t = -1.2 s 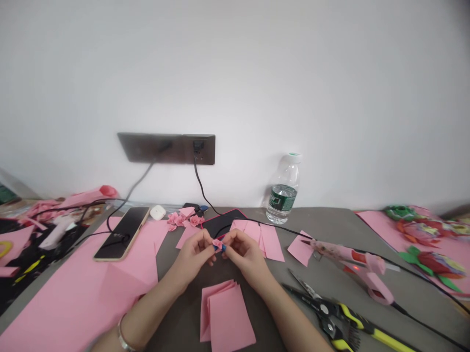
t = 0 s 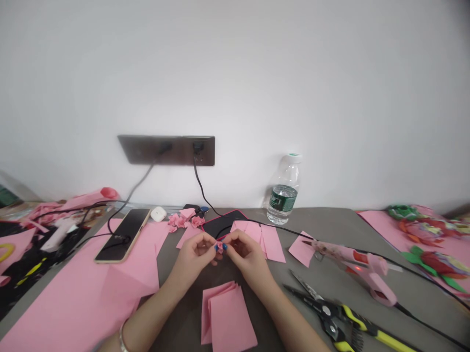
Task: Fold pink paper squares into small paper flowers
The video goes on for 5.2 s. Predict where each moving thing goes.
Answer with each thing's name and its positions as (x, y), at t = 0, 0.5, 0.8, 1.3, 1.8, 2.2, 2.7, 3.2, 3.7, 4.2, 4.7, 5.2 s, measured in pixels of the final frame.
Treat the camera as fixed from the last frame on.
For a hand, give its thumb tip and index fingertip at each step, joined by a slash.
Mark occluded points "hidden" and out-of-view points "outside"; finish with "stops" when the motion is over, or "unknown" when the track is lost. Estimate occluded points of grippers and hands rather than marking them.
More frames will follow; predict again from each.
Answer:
small pink paper flower: (220, 247) (219, 247) (223, 245) (223, 245) (221, 244) (222, 246) (224, 252) (225, 255) (223, 247) (223, 244) (221, 244) (224, 249)
left hand: (224, 246)/(218, 247) (219, 250)/(216, 254) (222, 249)/(223, 250) (222, 250)/(223, 253) (221, 247)/(222, 243) (223, 246)/(222, 246) (226, 254)/(224, 253) (228, 256)/(226, 256) (226, 249)/(226, 248) (224, 249)/(222, 241) (218, 248)/(221, 243) (223, 250)/(223, 245)

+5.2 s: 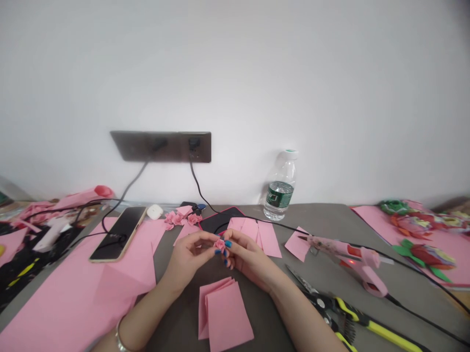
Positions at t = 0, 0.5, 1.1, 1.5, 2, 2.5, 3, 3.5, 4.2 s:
small pink paper flower: (220, 245) (220, 248) (221, 244) (219, 240) (221, 246) (217, 242) (217, 243) (216, 236) (219, 244)
left hand: (219, 246)/(219, 241) (221, 248)/(220, 245) (221, 247)/(220, 232) (217, 242)/(215, 230) (220, 243)/(221, 241) (217, 238)/(218, 236) (217, 240)/(218, 239) (215, 240)/(217, 232) (219, 243)/(220, 238)

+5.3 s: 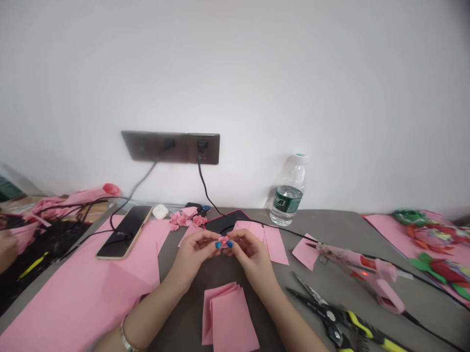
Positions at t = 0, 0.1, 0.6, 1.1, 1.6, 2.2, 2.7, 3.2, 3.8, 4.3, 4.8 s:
small pink paper flower: (223, 242) (222, 240) (223, 243) (224, 243) (180, 215) hidden hidden hidden hidden hidden hidden
pink paper square: (190, 233) (190, 233) (190, 233) (190, 233) (190, 233) (196, 246) (223, 238) (224, 253) (223, 250) (220, 245) (223, 260)
left hand: (222, 241)/(221, 239) (221, 241)/(220, 238) (221, 238)/(222, 238) (224, 244)/(223, 243) (186, 218)/(180, 207) (199, 254)/(212, 241) (214, 254)/(228, 259) (214, 242)/(209, 252) (212, 239)/(220, 239) (220, 240)/(219, 242) (224, 247)/(227, 253)
right hand: (227, 241)/(228, 238) (228, 243)/(227, 235) (231, 244)/(227, 247) (229, 243)/(228, 247) (243, 234)/(238, 227) (243, 235)/(237, 228) (232, 239)/(223, 237) (225, 245)/(225, 245) (239, 239)/(228, 243) (230, 242)/(227, 239) (228, 242)/(224, 242)

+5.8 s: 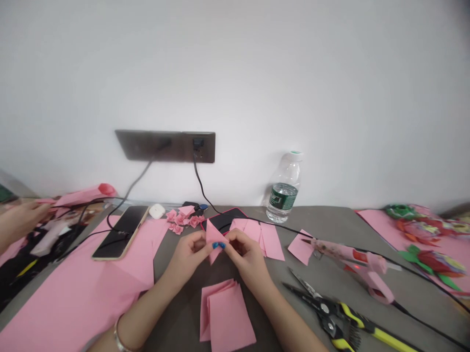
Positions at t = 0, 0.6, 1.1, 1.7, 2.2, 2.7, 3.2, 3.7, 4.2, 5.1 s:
pink paper square: (214, 240) (215, 243) (215, 243) (212, 247) (211, 250) (214, 246) (212, 249) (215, 249) (216, 253) (217, 255)
left hand: (218, 242)/(216, 249) (217, 240)/(209, 253) (217, 240)/(213, 251) (204, 230)/(205, 239) (198, 228)/(197, 241) (201, 229)/(202, 242) (216, 242)/(209, 269) (217, 244)/(209, 268) (219, 248)/(215, 272) (220, 254)/(221, 276)

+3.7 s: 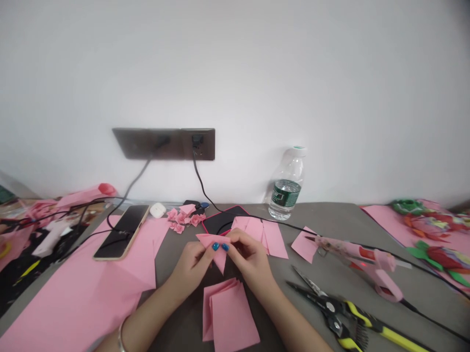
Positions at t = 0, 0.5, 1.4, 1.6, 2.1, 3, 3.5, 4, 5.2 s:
pink paper square: (217, 248) (218, 253) (219, 255) (219, 255) (219, 253) (223, 241) (227, 236) (222, 248) (214, 239)
left hand: (218, 243)/(210, 268) (221, 248)/(217, 272) (222, 253)/(223, 276) (222, 252)/(230, 274) (229, 263)/(226, 278) (229, 259)/(229, 278) (229, 258)/(228, 276) (230, 265)/(225, 282) (216, 241)/(205, 265)
right hand: (224, 242)/(225, 249) (227, 242)/(227, 253) (227, 242)/(229, 254) (227, 242)/(229, 254) (228, 238)/(232, 253) (233, 233)/(234, 247) (239, 229)/(240, 243) (230, 235)/(237, 250) (215, 251)/(213, 262)

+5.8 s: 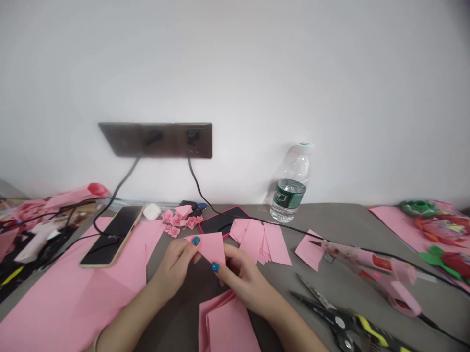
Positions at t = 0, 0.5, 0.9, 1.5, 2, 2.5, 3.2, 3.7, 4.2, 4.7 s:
pink paper square: (210, 247) (215, 245) (211, 253) (220, 259) (220, 260) (217, 248) (220, 237) (222, 240) stops
left hand: (196, 237)/(188, 264) (171, 221)/(167, 242) (207, 247)/(192, 273) (204, 246)/(200, 265) (200, 242)/(190, 265) (200, 239)/(192, 262) (214, 252)/(212, 278) (217, 255)/(209, 287) stops
right hand: (210, 263)/(198, 262) (215, 260)/(217, 273) (211, 262)/(201, 270) (225, 245)/(220, 263) (227, 245)/(228, 268) (216, 253)/(219, 270) (228, 240)/(231, 253) (226, 241)/(231, 262) (239, 235)/(240, 260) (267, 224)/(250, 234)

